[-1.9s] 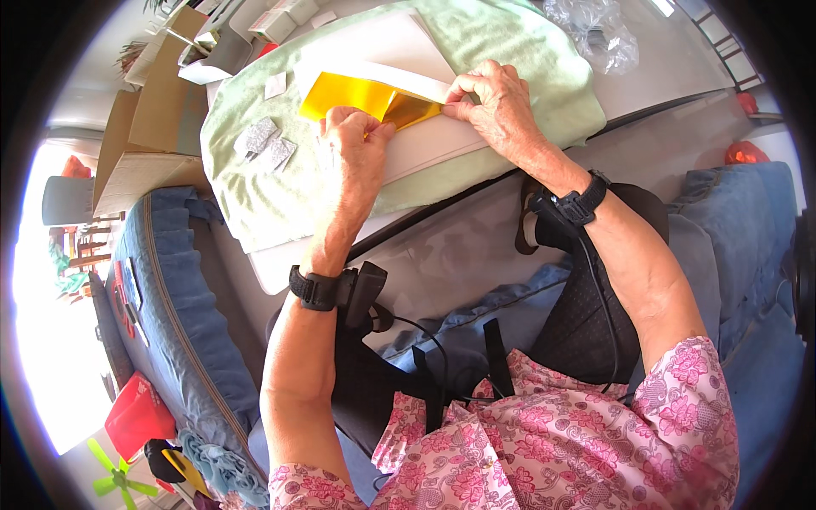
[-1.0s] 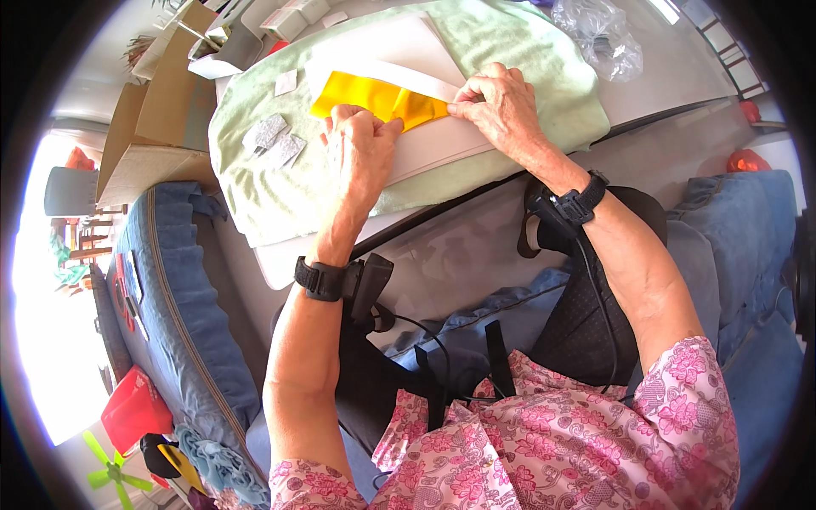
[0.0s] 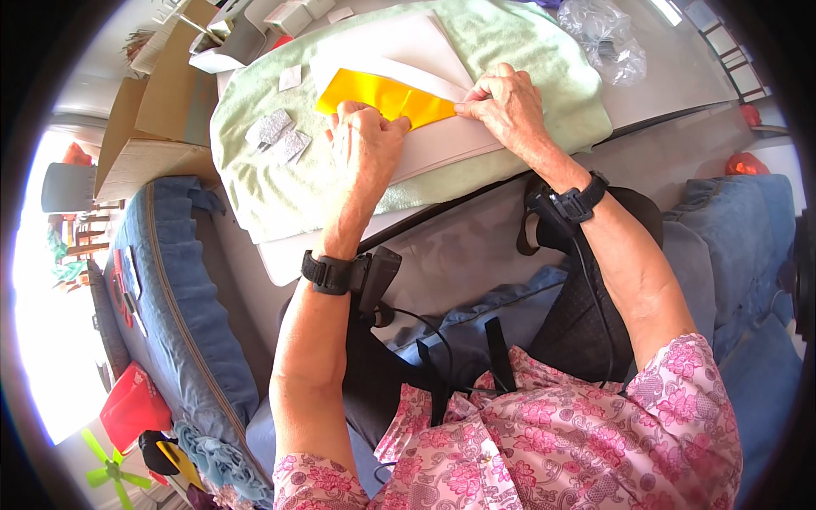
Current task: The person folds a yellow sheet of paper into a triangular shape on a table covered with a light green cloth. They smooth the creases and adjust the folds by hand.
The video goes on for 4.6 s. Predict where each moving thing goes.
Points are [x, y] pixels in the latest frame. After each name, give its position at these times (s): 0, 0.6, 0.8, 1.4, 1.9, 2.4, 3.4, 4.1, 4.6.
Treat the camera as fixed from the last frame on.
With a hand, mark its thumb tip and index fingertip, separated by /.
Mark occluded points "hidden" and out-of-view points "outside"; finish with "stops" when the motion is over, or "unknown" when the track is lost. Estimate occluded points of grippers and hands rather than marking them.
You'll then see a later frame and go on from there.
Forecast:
yellow foil paper sheet: [388, 93] [386, 94] [387, 92] [387, 93] [390, 93] [386, 94] [375, 95] [364, 103] [364, 101]
left hand: [402, 126]/[383, 132] [404, 133]/[386, 133] [405, 130]/[387, 131] [400, 132]/[383, 131] [399, 129]/[381, 132] [395, 128]/[378, 134] [383, 129]/[369, 125] [333, 112]/[303, 113] [329, 120]/[327, 124]
right hand: [460, 110]/[472, 105] [460, 111]/[471, 105] [460, 109]/[471, 105] [462, 111]/[474, 105] [475, 105]/[481, 88] [451, 101]/[440, 80] [418, 168]/[411, 118] [416, 154]/[406, 111] [412, 144]/[411, 106]

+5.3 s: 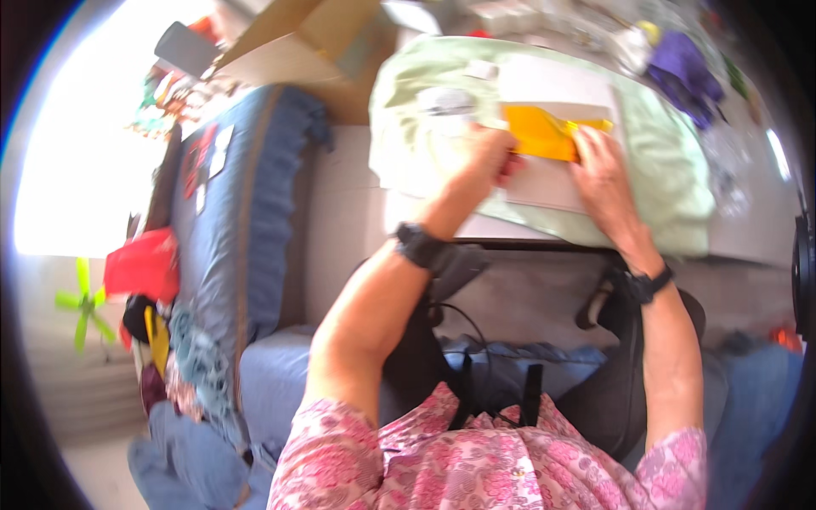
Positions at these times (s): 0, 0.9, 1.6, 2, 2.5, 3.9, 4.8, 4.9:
left hand: [513, 141]/[515, 150] [529, 159]/[506, 145] [519, 170]/[524, 166] [523, 169]/[519, 165] [519, 173]/[519, 173] [518, 167]/[510, 160] stops
right hand: [580, 161]/[578, 132] [579, 160]/[571, 134] [572, 160]/[570, 147] [564, 169]/[567, 161] [563, 175]/[569, 168] [564, 173]/[576, 171] stops

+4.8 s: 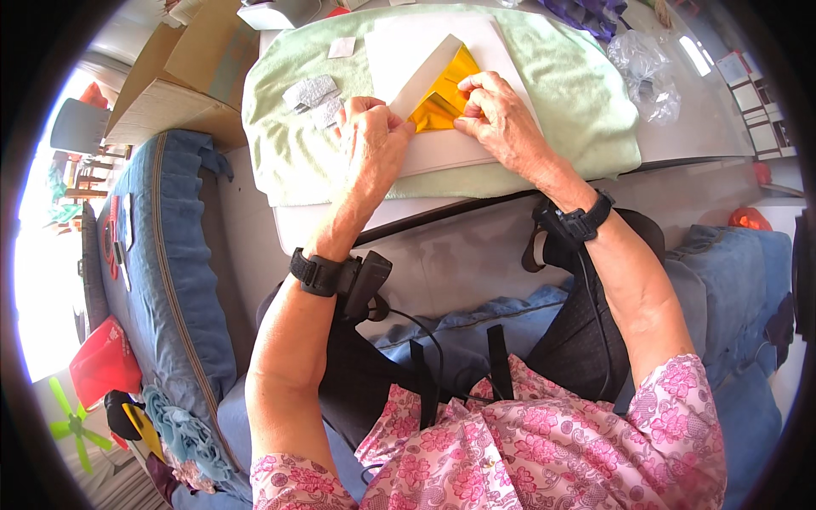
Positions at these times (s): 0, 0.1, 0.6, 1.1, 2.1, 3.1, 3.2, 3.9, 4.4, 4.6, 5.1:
left hand: [407, 129]/[398, 132] [407, 130]/[398, 131] [408, 131]/[397, 131] [407, 132]/[394, 132] [405, 130]/[392, 131] [403, 131]/[392, 132] [401, 132]/[390, 131] [398, 134]/[387, 129] [370, 122]/[364, 114] [399, 124]/[397, 108] [419, 134]/[428, 122]
right hand: [461, 119]/[476, 116] [461, 119]/[475, 113] [458, 119]/[475, 116] [457, 118]/[472, 116] [455, 118]/[468, 103] [456, 119]/[440, 99] [453, 119]/[437, 101] [457, 119]/[439, 104] [456, 117]/[439, 104] [459, 115]/[440, 103] [471, 93]/[451, 76]

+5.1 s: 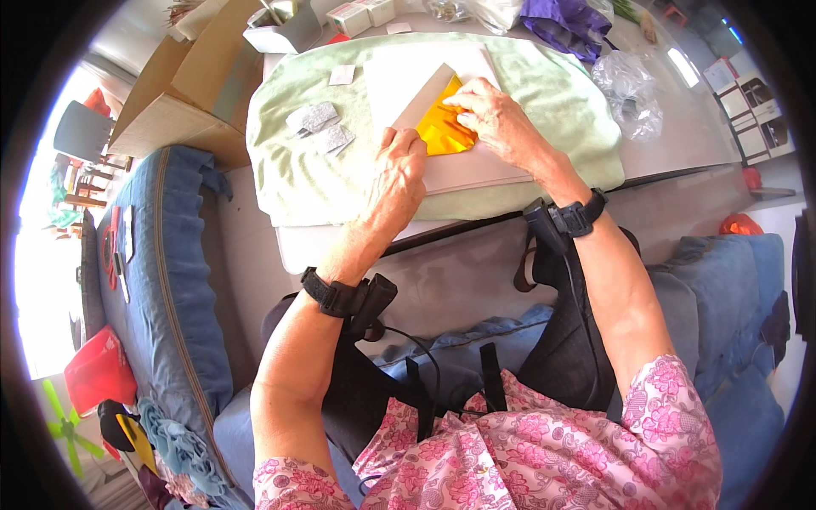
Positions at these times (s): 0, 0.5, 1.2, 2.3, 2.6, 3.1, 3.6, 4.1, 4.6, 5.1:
yellow foil paper sheet: [441, 121] [442, 122] [443, 136] [443, 136] [442, 134] [443, 138] [444, 141] [439, 140] [444, 148] [444, 146]
left hand: [413, 161]/[422, 149] [406, 163]/[421, 149] [395, 152]/[408, 143] [401, 136]/[404, 106] [405, 142]/[403, 105] [404, 143]/[399, 126] [399, 141]/[399, 135] [394, 153]/[398, 148] [438, 155]/[433, 125] [469, 170]/[428, 120]
right hand: [462, 121]/[443, 104] [465, 106]/[447, 97] [474, 125]/[462, 112] [476, 112]/[464, 100] [475, 112]/[457, 86] [477, 112]/[473, 102] [484, 117]/[477, 117] [461, 137]/[453, 116] [435, 168]/[427, 121] [443, 166]/[429, 120]

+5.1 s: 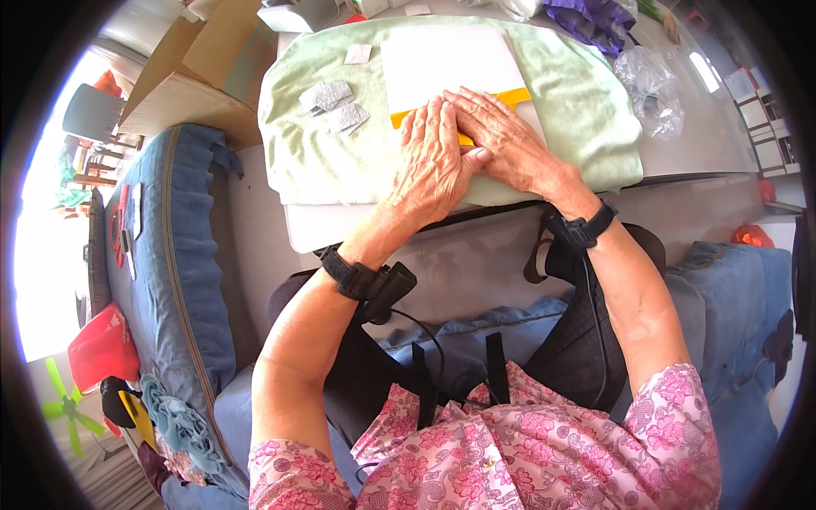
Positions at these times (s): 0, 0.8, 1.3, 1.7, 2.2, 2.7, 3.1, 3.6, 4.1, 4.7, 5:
yellow foil paper sheet: [462, 129] [460, 129] [443, 124] [445, 121] [456, 120] [461, 123] [464, 113] [457, 97] [456, 91] [461, 87] [464, 86]
left hand: [486, 155]/[446, 102] [455, 152]/[417, 108] [432, 146]/[397, 114] [436, 148]/[399, 112] [434, 150]/[402, 111] [438, 155]/[405, 110] [430, 144]/[407, 109] [404, 118]/[400, 112] [406, 121]/[407, 135] [410, 120]/[416, 132] [424, 118]/[429, 131]
right hand: [459, 149]/[447, 102] [445, 157]/[443, 106] [433, 152]/[438, 101] [447, 143]/[461, 91] [469, 145]/[489, 81] [486, 154]/[496, 85] [494, 136]/[503, 83] [512, 110]/[515, 101] [550, 57]/[516, 83] [512, 79]/[492, 84] [479, 92]/[470, 93]

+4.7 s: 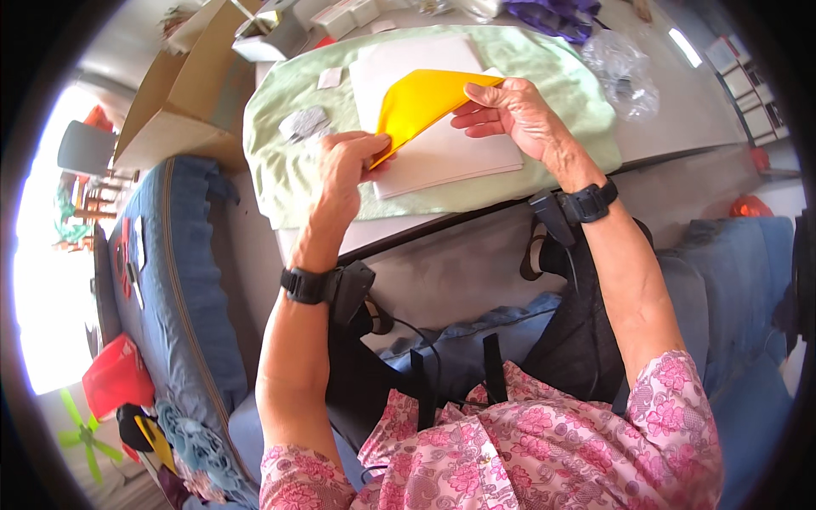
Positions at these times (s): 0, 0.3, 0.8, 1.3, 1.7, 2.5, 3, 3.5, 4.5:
yellow foil paper sheet: [423, 101] [427, 99] [440, 79] [440, 77] [442, 76] [437, 82] [435, 85] [427, 86] [429, 85]
left hand: [380, 138]/[388, 149] [392, 135]/[400, 147] [392, 122]/[401, 142] [396, 129]/[402, 146] [394, 129]/[400, 144] [386, 124]/[407, 134] [393, 132]/[404, 142] [392, 135]/[400, 151] [385, 136]/[393, 150]
right hand: [469, 85]/[455, 92] [440, 103]/[435, 104] [449, 90]/[444, 90] [452, 87]/[446, 89] [455, 85]/[449, 88] [452, 89]/[446, 92] [449, 93]/[441, 96] [446, 88]/[439, 92] [490, 66]/[480, 60]

